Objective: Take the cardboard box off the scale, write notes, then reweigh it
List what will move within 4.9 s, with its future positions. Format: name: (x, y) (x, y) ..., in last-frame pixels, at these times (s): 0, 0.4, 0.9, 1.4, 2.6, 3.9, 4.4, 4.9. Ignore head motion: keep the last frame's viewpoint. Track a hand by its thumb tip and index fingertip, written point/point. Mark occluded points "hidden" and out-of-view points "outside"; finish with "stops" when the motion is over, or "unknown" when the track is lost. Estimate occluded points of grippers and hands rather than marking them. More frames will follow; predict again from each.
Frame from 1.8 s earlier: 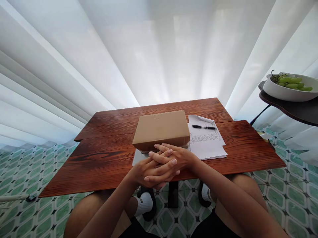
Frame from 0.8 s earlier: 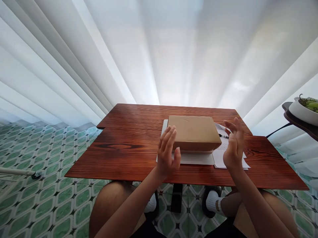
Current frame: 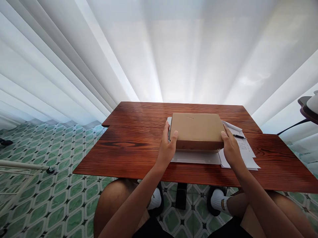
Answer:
brown cardboard box: (197, 131) (198, 131) (200, 133) (190, 128) (138, 127) (140, 129) stops
left hand: (175, 130)/(168, 121) (176, 132)/(172, 122) (175, 134)/(171, 123) (162, 129)/(159, 117) (108, 123)/(104, 118) (112, 133)/(104, 123) (112, 135)/(107, 121) (110, 132)/(108, 116)
right hand: (223, 131)/(222, 123) (224, 132)/(219, 125) (228, 133)/(218, 129) (218, 126)/(211, 123) (149, 125)/(154, 122) (144, 134)/(152, 125) (142, 134)/(149, 125) (148, 134)/(158, 121)

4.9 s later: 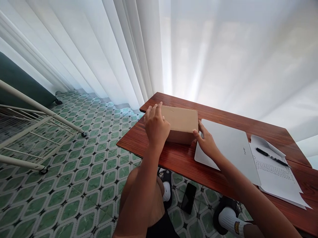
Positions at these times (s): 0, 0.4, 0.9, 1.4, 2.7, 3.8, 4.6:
brown cardboard box: (178, 124) (171, 122) stops
black pen: (272, 157) (272, 157) (272, 157) (272, 157) (272, 157) (271, 151) (295, 169)
left hand: (161, 118)/(162, 103) (182, 123)/(190, 107) (206, 148)/(218, 144) (213, 168)/(219, 167) (284, 232)/(286, 235) (286, 215)/(289, 212) (284, 216)/(286, 211)
right hand: (193, 129)/(198, 120) (215, 135)/(208, 133) (237, 159)/(229, 162) (239, 167)/(232, 171) (267, 167)/(258, 168) (278, 157)/(279, 158) (266, 162)/(272, 168)

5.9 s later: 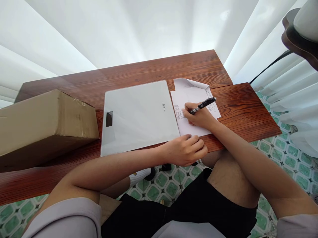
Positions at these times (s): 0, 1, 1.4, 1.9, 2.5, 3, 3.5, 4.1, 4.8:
brown cardboard box: (46, 128) (46, 128) (46, 128) (46, 128) (46, 128) (46, 128) (46, 128) (46, 128) (53, 128)
black pen: (201, 106) (203, 107) (196, 109) (185, 112) stops
left hand: (200, 155)/(203, 148) (200, 152)/(202, 148) (200, 154)/(202, 149) (201, 155)/(209, 152) (174, 162)/(177, 159) (126, 161)/(128, 163) (43, 164)/(48, 158) outside outside
right hand: (184, 111)/(191, 115) (198, 96)/(195, 94) (196, 99)/(184, 98) (188, 99)/(178, 95) (171, 120)/(170, 119) (172, 126)/(172, 128) (179, 125)/(175, 129) (123, 134)/(113, 128) (55, 148)/(44, 120)

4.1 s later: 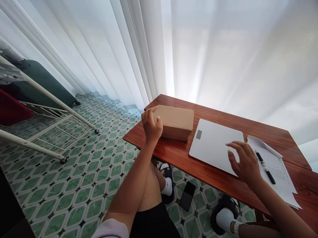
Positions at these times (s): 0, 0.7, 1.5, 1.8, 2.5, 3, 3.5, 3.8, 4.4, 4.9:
brown cardboard box: (173, 122) (175, 122) (175, 121) (179, 119) (206, 122) (231, 134) (235, 139) (235, 140) (233, 139) (233, 139)
left hand: (157, 118)/(158, 109) (157, 119)/(154, 110) (156, 118)/(156, 111) (157, 117)/(159, 110) (182, 123)/(186, 114) (200, 135)/(207, 126) (205, 140)/(212, 131) (205, 141)/(212, 132) (211, 139)/(210, 133) (215, 140)/(211, 134)
right hand: (230, 151)/(227, 145) (183, 134)/(187, 120) (185, 133)/(188, 121) (191, 132)/(194, 119) (224, 139)/(227, 126) (253, 155)/(259, 144) (258, 160)/(264, 151) (258, 160)/(264, 151) (256, 159)/(260, 149) (256, 158)/(257, 148)

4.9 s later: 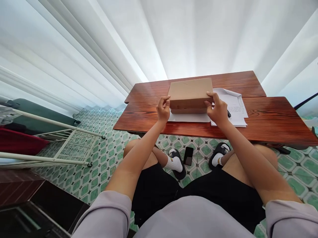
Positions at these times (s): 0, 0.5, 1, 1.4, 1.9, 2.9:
left hand: (169, 100)/(170, 98) (169, 100)/(172, 97) (170, 99)/(173, 97) (168, 98)/(173, 97) (168, 100)/(171, 97) (184, 166)/(181, 160)
right hand: (207, 103)/(206, 94) (209, 103)/(211, 94) (211, 101)/(213, 92) (209, 101)/(211, 92) (208, 102)/(209, 93) (186, 126)/(192, 126)

